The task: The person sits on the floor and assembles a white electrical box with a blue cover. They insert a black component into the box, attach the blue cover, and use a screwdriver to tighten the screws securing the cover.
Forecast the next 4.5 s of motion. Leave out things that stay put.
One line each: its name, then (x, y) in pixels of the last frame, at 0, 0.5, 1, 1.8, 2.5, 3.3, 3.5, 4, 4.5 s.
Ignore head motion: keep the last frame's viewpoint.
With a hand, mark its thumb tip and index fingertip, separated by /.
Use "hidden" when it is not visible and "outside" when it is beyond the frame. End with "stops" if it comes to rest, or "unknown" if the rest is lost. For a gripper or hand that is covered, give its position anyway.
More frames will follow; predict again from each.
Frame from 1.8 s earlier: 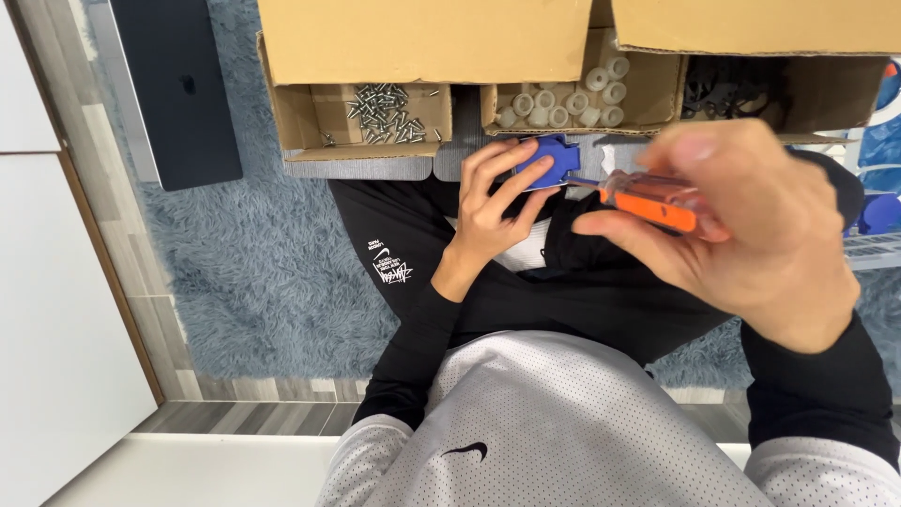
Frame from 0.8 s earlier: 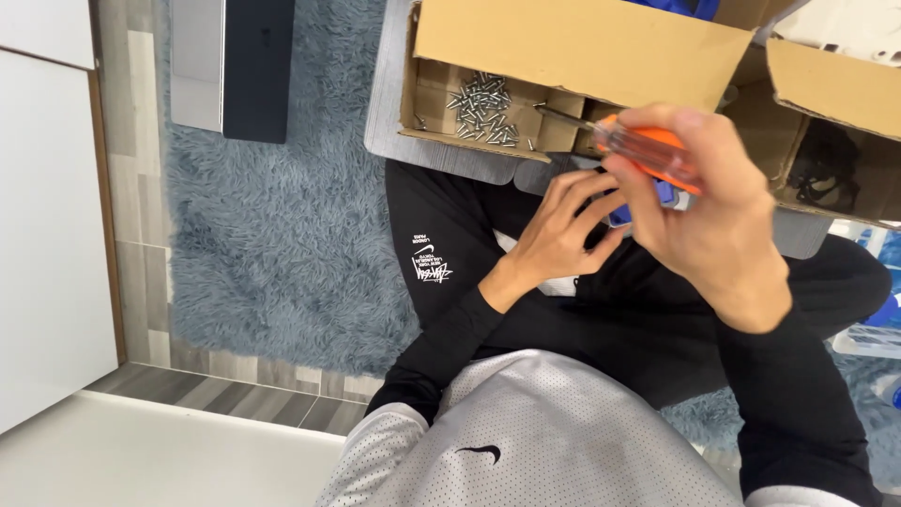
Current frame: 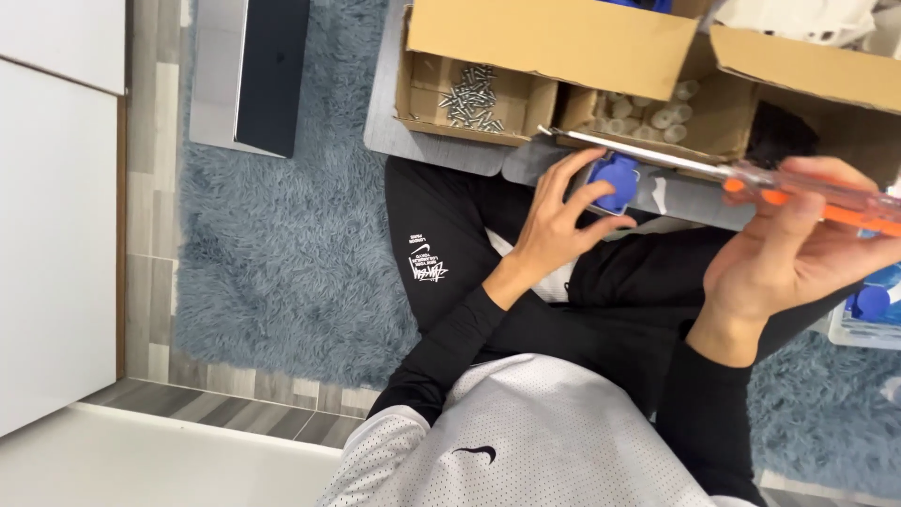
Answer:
orange-handled screwdriver: (739, 180) (790, 248) (799, 267) (737, 284) (718, 270) (812, 250) (881, 211) (853, 157) (797, 143)
small silver screw: (543, 130) (622, 193) (637, 214) (595, 255) (572, 243) (616, 250) (687, 217) (731, 180) (703, 181)
left hand: (633, 222)/(612, 192) (643, 211)/(613, 196) (640, 240)/(604, 211) (599, 257)/(604, 252) (571, 250)/(576, 238) (598, 247)/(609, 232) (614, 213)/(613, 180) (624, 212)/(606, 159) (625, 214)/(606, 161)
right hand: (815, 188)/(894, 184) (867, 263)/outside (872, 280)/outside (795, 290)/(827, 278) (774, 276)/(799, 266) (874, 243)/outside outside (867, 135)/outside (762, 127)/(895, 60)

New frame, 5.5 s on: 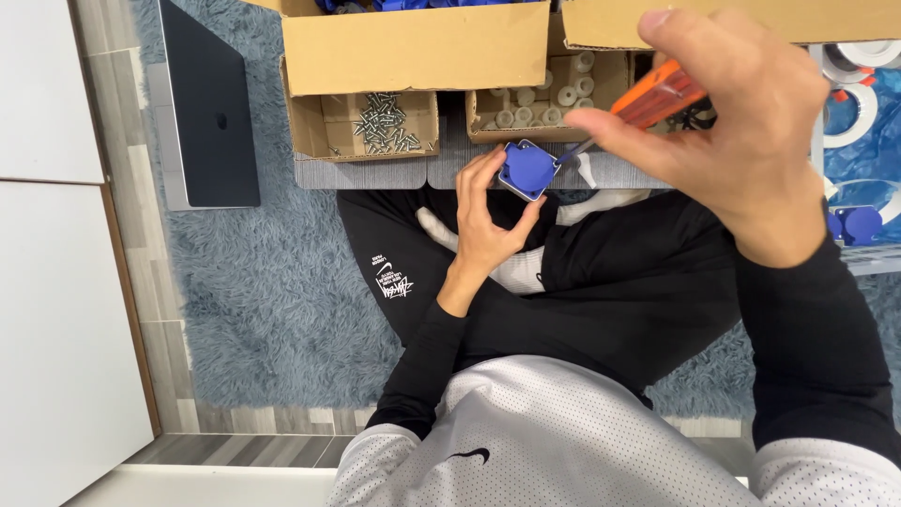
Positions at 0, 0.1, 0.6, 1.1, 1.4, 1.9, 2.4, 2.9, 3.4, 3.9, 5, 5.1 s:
orange-handled screwdriver: (628, 113) (630, 118) (620, 111) (632, 116) (614, 122) (621, 107) (607, 116) (620, 118) (608, 132) (619, 123) stops
right hand: (569, 114)/(653, 29) (562, 123)/(667, 35) (636, 124)/(657, 8) (555, 123)/(668, 33) (640, 131)/(629, 25) (590, 107)/(659, 22) (636, 124)/(640, 16) (568, 114)/(646, 32) (631, 141)/(624, 41) (566, 119)/(639, 44) (583, 123)/(625, 59) (575, 115)/(623, 64)

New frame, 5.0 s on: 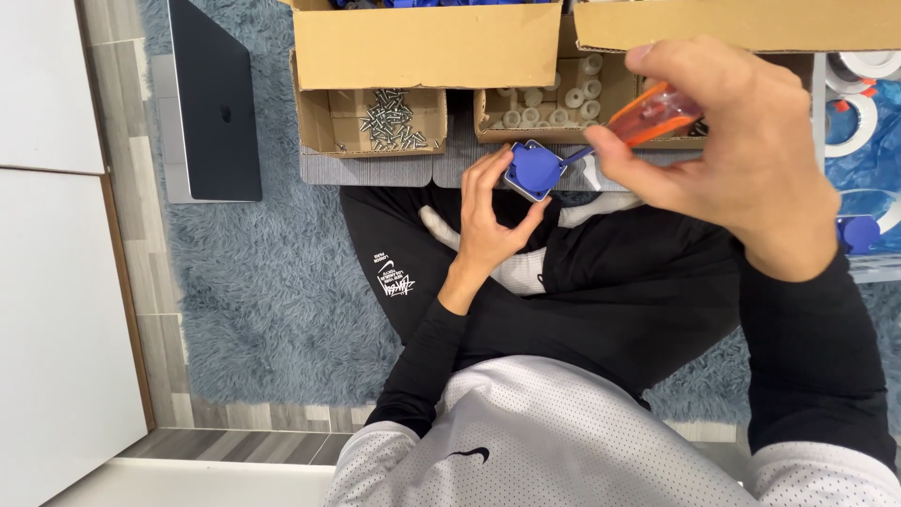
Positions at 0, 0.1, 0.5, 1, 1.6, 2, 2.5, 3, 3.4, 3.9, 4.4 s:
orange-handled screwdriver: (625, 127) (628, 129) (617, 129) (619, 130) (621, 128) (625, 124) (635, 125) (682, 148) (456, 95) (461, 109) (625, 172)
left hand: (545, 196)/(507, 155) (545, 196)/(507, 155) (545, 196)/(507, 155) (545, 196)/(507, 155) (545, 197)/(508, 156) (548, 196)/(511, 157) (544, 195)/(509, 155) (546, 195)/(506, 159) (551, 192)/(524, 168) (539, 198)/(512, 169) (451, 213)/(433, 189)
right hand: (594, 124)/(638, 61) (585, 116)/(636, 66) (644, 135)/(626, 55) (575, 128)/(637, 68) (590, 146)/(649, 59) (592, 122)/(669, 41) (646, 99)/(673, 87) (771, 164)/(750, 138) (479, 108)/(506, 68) (497, 121)/(532, 99) (696, 176)/(738, 163)

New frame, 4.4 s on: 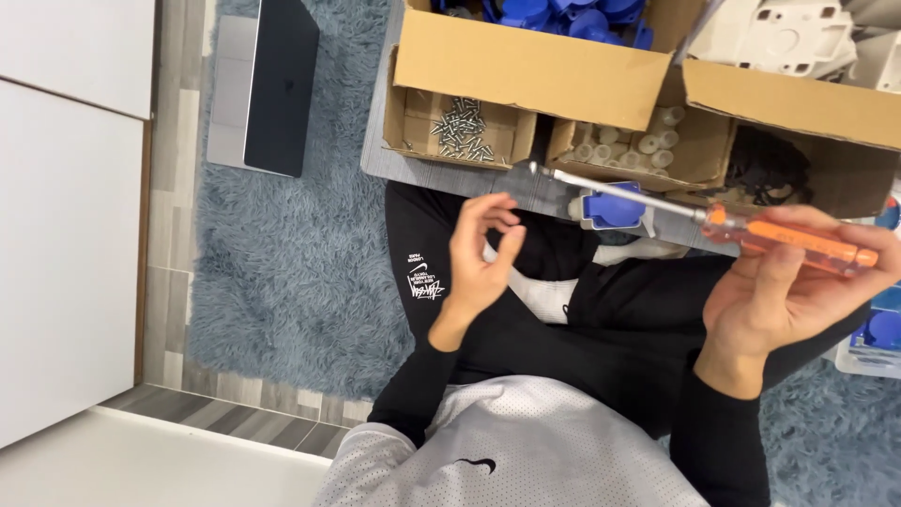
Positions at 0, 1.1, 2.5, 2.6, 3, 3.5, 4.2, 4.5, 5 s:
orange-handled screwdriver: (718, 221) (716, 289) (709, 283) (706, 281) (705, 284) (801, 273) (832, 217) (801, 201) (785, 179)
small silver screw: (534, 168) (564, 255) (560, 253) (559, 252) (562, 256) (643, 268) (716, 230) (709, 228) (699, 221)
left hand: (518, 226)/(506, 199) (556, 257)/(560, 249) (549, 254)/(553, 248) (548, 255)/(553, 247) (553, 258)/(557, 253) (596, 234)/(594, 199) (619, 243)/(605, 197) (626, 247)/(603, 204) (631, 244)/(609, 208)
right hand: (797, 240)/(843, 236) (780, 301)/(812, 295) (770, 297)/(801, 289) (768, 292)/(799, 286) (761, 294)/(794, 289) (878, 266)/(870, 248) (857, 209)/outside (776, 195)/outside (722, 166)/(845, 104)

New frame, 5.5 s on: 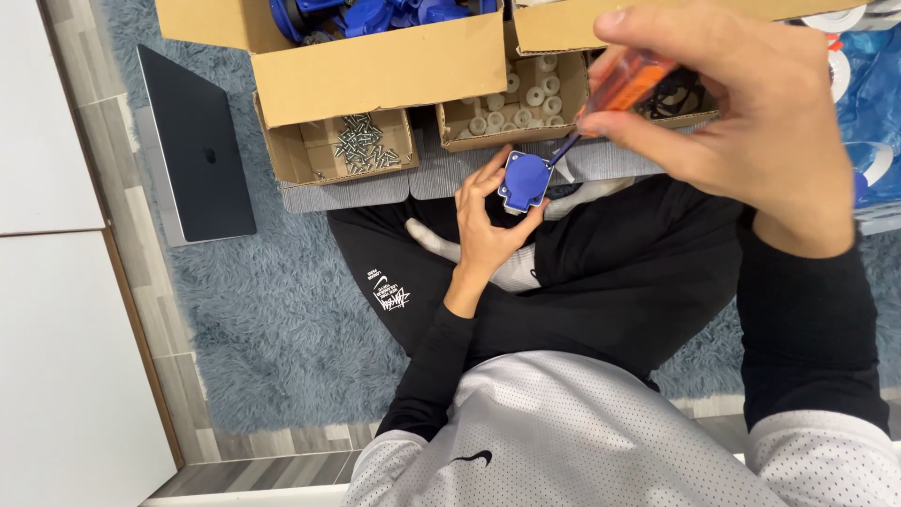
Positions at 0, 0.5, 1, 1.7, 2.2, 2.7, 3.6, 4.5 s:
orange-handled screwdriver: (605, 101) (607, 105) (604, 108) (600, 113) (603, 119) (597, 120) (593, 126) (592, 131)
right hand: (575, 116)/(607, 26) (585, 129)/(610, 7) (575, 112)/(624, 27) (588, 135)/(595, 40) (542, 143)/(618, 43) (570, 135)/(592, 55) (594, 134)/(592, 56) (602, 139)/(583, 64)

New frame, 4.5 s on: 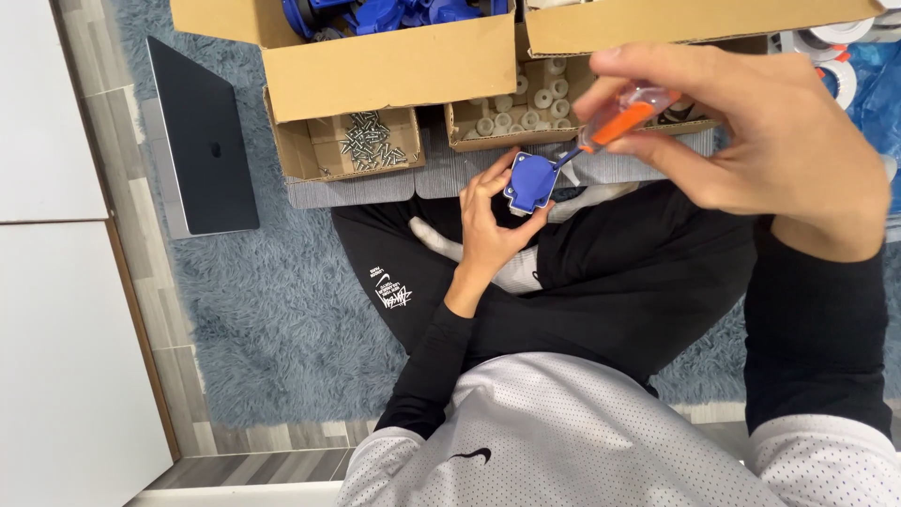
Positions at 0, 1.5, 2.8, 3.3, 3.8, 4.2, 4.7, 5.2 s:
orange-handled screwdriver: (601, 131) (609, 122) (598, 134) (601, 122) (498, 123) (433, 124) (437, 121) (571, 163)
white electrical box with blue cover: (531, 183) (525, 182) (532, 183) (532, 181) (525, 175) (543, 171) (518, 175) (512, 166)
left hand: (550, 203)/(511, 178) (544, 202)/(506, 182) (552, 203)/(512, 177) (555, 197)/(513, 162) (556, 199)/(521, 154) (549, 207)/(532, 167) (547, 209)/(512, 161) (408, 210)/(393, 187)
right hand: (611, 140)/(595, 63) (559, 107)/(648, 46) (630, 137)/(604, 64) (565, 143)/(620, 53) unknown

